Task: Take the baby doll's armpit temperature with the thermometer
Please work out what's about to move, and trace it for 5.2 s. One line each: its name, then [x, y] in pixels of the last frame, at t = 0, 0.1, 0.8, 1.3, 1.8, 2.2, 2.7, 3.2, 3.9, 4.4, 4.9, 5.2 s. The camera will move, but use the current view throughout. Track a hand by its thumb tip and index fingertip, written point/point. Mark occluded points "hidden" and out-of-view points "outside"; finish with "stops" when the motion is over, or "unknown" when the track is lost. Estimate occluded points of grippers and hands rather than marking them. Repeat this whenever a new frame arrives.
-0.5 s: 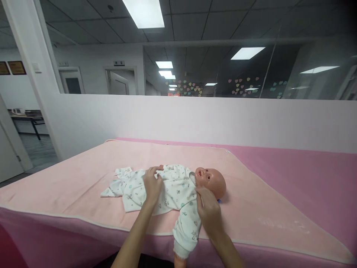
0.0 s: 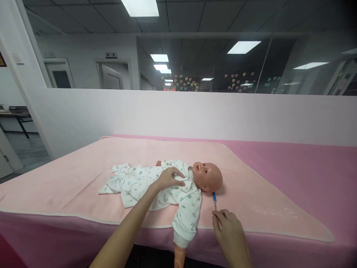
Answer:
blue-capped pen-like thermometer: [216, 207] [216, 206] [184, 164] hidden hidden hidden hidden hidden hidden hidden hidden hidden
left hand: [186, 185]/[185, 178] [185, 179]/[183, 178] [173, 151]/[175, 153] [165, 158]/[172, 152] [179, 162]/[179, 159] [173, 158]/[170, 165] [169, 157]/[165, 166] [161, 152]/[165, 158] [166, 161]/[169, 163] stops
right hand: [215, 217]/[212, 215] [220, 218]/[215, 215] [191, 162]/[185, 159] [183, 152]/[184, 149] [199, 164]/[195, 164] [205, 159]/[200, 163] [210, 158]/[204, 163] [211, 156]/[205, 160] [210, 159]/[206, 161] [212, 157]/[204, 162] [215, 156]/[209, 158] [212, 158]/[205, 162]

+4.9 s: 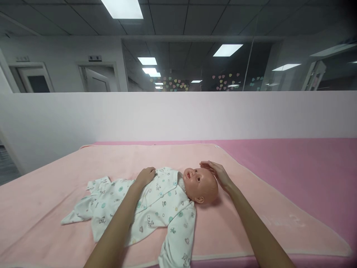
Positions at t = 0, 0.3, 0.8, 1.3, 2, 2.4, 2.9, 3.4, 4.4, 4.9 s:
blue-capped pen-like thermometer: hidden hidden hidden hidden hidden hidden hidden [188, 165] [222, 225] [222, 225]
left hand: [154, 171]/[158, 172] [154, 171]/[158, 172] [154, 171]/[156, 173] [154, 170]/[156, 174] [155, 169]/[158, 169] [179, 188]/[178, 182] [164, 167]/[166, 163] [168, 170]/[172, 170] [173, 179]/[175, 178] [174, 182]/[175, 177]
right hand: [208, 162]/[201, 164] [205, 164]/[197, 169] [206, 164]/[199, 167] [207, 163]/[200, 166] [204, 165]/[196, 171] [204, 166]/[196, 171] [177, 175]/[177, 180] [200, 166]/[197, 171] [202, 207]/[197, 208] [177, 189]/[173, 181]

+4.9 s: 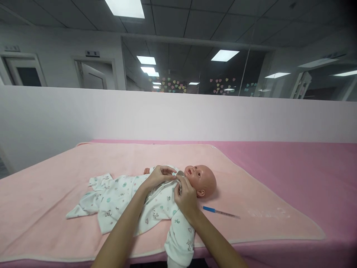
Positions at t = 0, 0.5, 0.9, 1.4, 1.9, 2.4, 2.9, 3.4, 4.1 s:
left hand: [177, 178]/[177, 174] [177, 176]/[181, 175] [178, 181]/[182, 178] [176, 180]/[178, 180] [175, 181]/[176, 176] [174, 187]/[180, 172] [159, 187]/[163, 176] [159, 185]/[162, 183] [160, 187]/[163, 188]
right hand: [180, 184]/[175, 177] [181, 181]/[177, 177] [181, 181]/[177, 178] [181, 182]/[178, 180] [178, 184]/[174, 178] [180, 182]/[177, 179] [183, 181]/[179, 177] [168, 188]/[164, 186] [166, 187]/[164, 188]

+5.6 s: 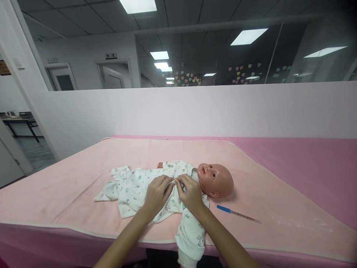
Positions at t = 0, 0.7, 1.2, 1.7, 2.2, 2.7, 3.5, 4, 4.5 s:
left hand: [172, 185]/[175, 182] [170, 184]/[174, 183] [172, 187]/[172, 188] [173, 186]/[175, 184] [174, 187]/[176, 185] [171, 191]/[175, 189] [154, 190]/[159, 182] [161, 192]/[163, 184] [159, 191]/[160, 186]
right hand: [178, 181]/[175, 183] [178, 181]/[174, 181] [178, 181]/[174, 182] [181, 181]/[176, 179] [181, 181]/[176, 180] [182, 181]/[176, 181] [162, 189]/[160, 188] [165, 190]/[163, 191] [166, 188]/[163, 190]

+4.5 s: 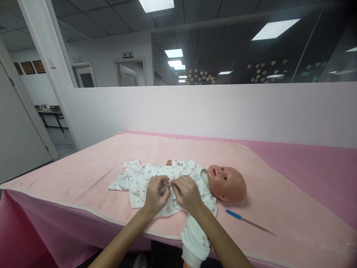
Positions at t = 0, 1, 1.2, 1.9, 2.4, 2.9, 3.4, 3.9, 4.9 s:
blue-capped pen-like thermometer: [249, 222] [249, 222] [249, 222] [249, 222] [249, 222] [249, 222] [251, 222] [240, 215] [214, 175]
left hand: [167, 186]/[169, 182] [166, 187]/[170, 188] [166, 188]/[165, 196] [168, 190]/[171, 186] [161, 188]/[162, 188] [161, 184]/[158, 189] stops
right hand: [174, 185]/[171, 186] [174, 184]/[170, 185] [175, 183]/[171, 184] [180, 185]/[179, 174] [185, 189]/[186, 176] [219, 206]/[215, 192] [273, 232]/[268, 231] [239, 207]/[245, 225] [207, 168]/[190, 188]

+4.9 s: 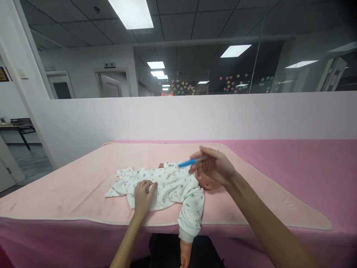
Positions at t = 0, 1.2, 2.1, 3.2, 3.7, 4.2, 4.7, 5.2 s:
blue-capped pen-like thermometer: [194, 161] [200, 163] [190, 169] [196, 177] [195, 176] [190, 173] [198, 170] [192, 177]
right hand: [189, 156]/[180, 171] [217, 139]/[213, 155] [190, 156]/[195, 166] [199, 162]/[199, 164] [198, 159]/[196, 161] [195, 160]/[194, 162] [197, 160]/[196, 162] [196, 162]/[194, 165]

